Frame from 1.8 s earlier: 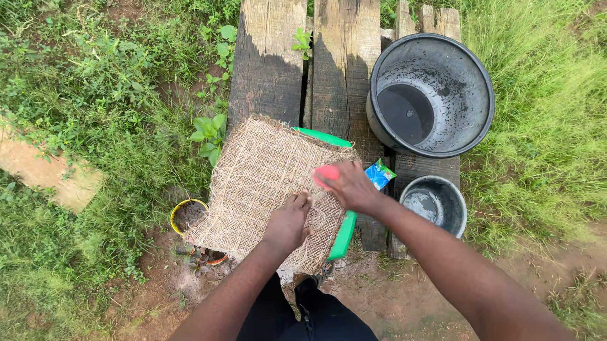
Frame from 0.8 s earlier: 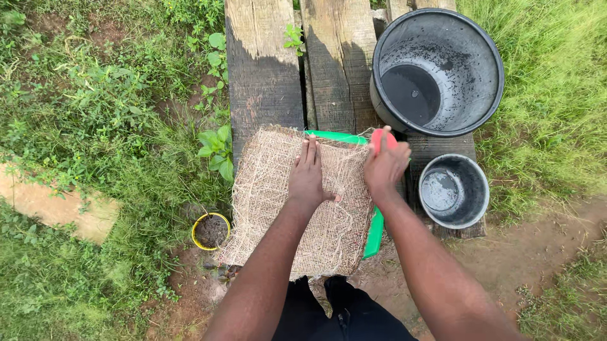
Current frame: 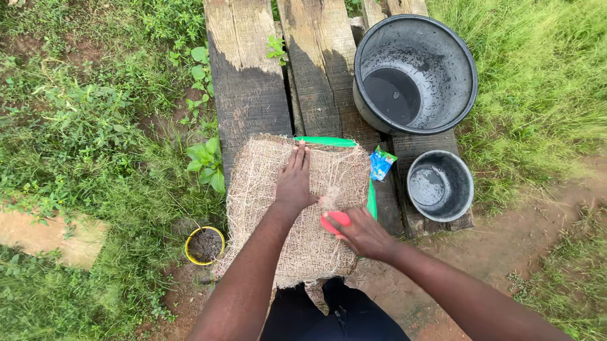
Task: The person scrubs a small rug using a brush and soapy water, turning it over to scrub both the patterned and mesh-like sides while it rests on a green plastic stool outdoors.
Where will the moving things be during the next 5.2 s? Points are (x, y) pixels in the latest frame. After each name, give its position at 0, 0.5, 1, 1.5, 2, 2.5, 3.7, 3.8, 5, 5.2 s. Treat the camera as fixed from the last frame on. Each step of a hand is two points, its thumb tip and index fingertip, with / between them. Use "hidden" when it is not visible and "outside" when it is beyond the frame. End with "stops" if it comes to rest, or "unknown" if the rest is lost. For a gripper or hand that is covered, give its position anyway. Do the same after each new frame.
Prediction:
red scrub brush: (336, 223) (365, 191) (394, 146) (400, 149) (360, 223) (405, 168) (401, 187) (396, 188) (368, 208) (428, 164)
left hand: (321, 203)/(307, 147) (319, 202)/(307, 146) (321, 204)/(306, 149) (320, 205)/(306, 148) (321, 203)/(305, 147) (320, 192)/(322, 148) (265, 209)/(249, 188) (283, 209)/(272, 183) (339, 246)/(330, 186) (336, 248)/(330, 185)
right hand: (342, 225)/(335, 202) (369, 198)/(357, 182) (380, 169)/(372, 153) (388, 175)/(382, 152) (367, 232)/(353, 211) (415, 163)/(403, 153) (413, 185)/(399, 182) (409, 187)/(394, 184) (369, 228)/(354, 207) (403, 174)/(408, 153)

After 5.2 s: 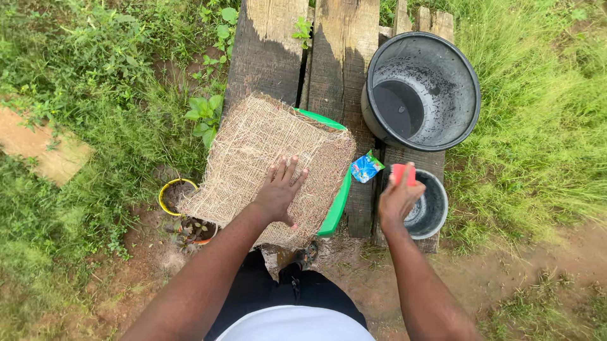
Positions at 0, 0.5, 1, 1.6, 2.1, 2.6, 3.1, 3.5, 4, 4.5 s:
woven burlap-backed rug: (273, 172) (273, 171) (276, 171) (275, 174) (273, 174) (272, 177) (282, 177) (284, 178) (303, 189) (292, 188)
red scrub brush: (403, 176) (347, 170) (320, 208) (378, 147) (374, 132) (344, 162) (343, 201) (335, 193) (362, 231) (331, 172)
left hand: (293, 230)/(307, 169) (296, 230)/(304, 166) (300, 231)/(300, 165) (299, 235)/(299, 168) (298, 233)/(297, 167) (298, 230)/(297, 171) (223, 186)/(197, 173) (226, 176)/(205, 180) (252, 200)/(233, 195) (264, 191)/(265, 167)
right hand: (377, 180)/(388, 161) (338, 183)/(339, 158) (322, 213)/(316, 188) (360, 165)/(362, 143) (359, 152)/(366, 127) (339, 172)/(349, 151) (328, 202)/(346, 199) (325, 192)/(329, 199) (355, 228)/(360, 227) (326, 174)/(335, 161)

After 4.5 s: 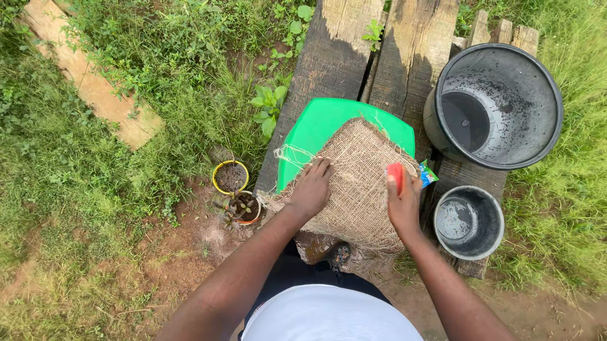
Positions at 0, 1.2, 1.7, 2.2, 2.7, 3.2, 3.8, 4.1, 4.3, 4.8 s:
woven burlap-backed rug: (353, 188) (369, 178) (368, 181) (373, 190) (371, 192) (366, 187) (365, 192) (361, 204) (364, 199) (358, 202)
red scrub brush: (396, 178) (342, 131) (365, 144) (411, 142) (416, 150) (408, 136) (309, 196) (353, 137) (324, 182) (363, 130)
left hand: (325, 186)/(330, 163) (327, 176)/(326, 167) (337, 175)/(332, 173) (343, 183)/(341, 154) (342, 184)/(343, 153) (314, 200)/(308, 183) (305, 209)/(288, 203) stops
right hand: (391, 179)/(400, 167) (352, 139)/(341, 112) (367, 151)/(360, 127) (407, 155)/(405, 131) (399, 166)/(406, 140) (392, 154)/(399, 127) (318, 194)/(308, 172) (339, 154)/(337, 132) (332, 189)/(318, 170) (353, 149)/(348, 126)

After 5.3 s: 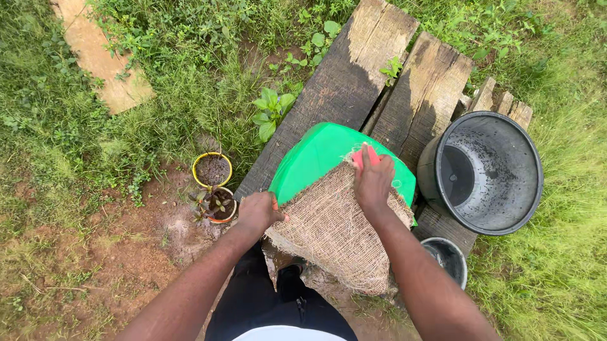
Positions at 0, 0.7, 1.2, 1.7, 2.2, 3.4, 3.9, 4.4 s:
woven burlap-backed rug: (343, 227) (342, 220) (338, 221) (341, 218) (349, 213) (345, 217) (350, 210) (348, 198)
red scrub brush: (366, 159) (337, 175) (363, 158) (366, 153) (306, 193) (385, 181) (444, 188) (349, 163)
left hand: (288, 221)/(271, 210) (288, 219)/(271, 207) (289, 218)/(272, 207) (290, 217)/(273, 207) (292, 218)/(275, 207) (293, 210)/(275, 209) (325, 177)/(317, 155) (308, 187)/(311, 163)
right hand: (343, 169)/(351, 148) (333, 187)/(332, 165) (349, 168)/(354, 148) (345, 164)/(355, 143) (309, 195)/(312, 179) (377, 188)/(398, 166) (430, 185)/(464, 174) (344, 173)/(352, 148)

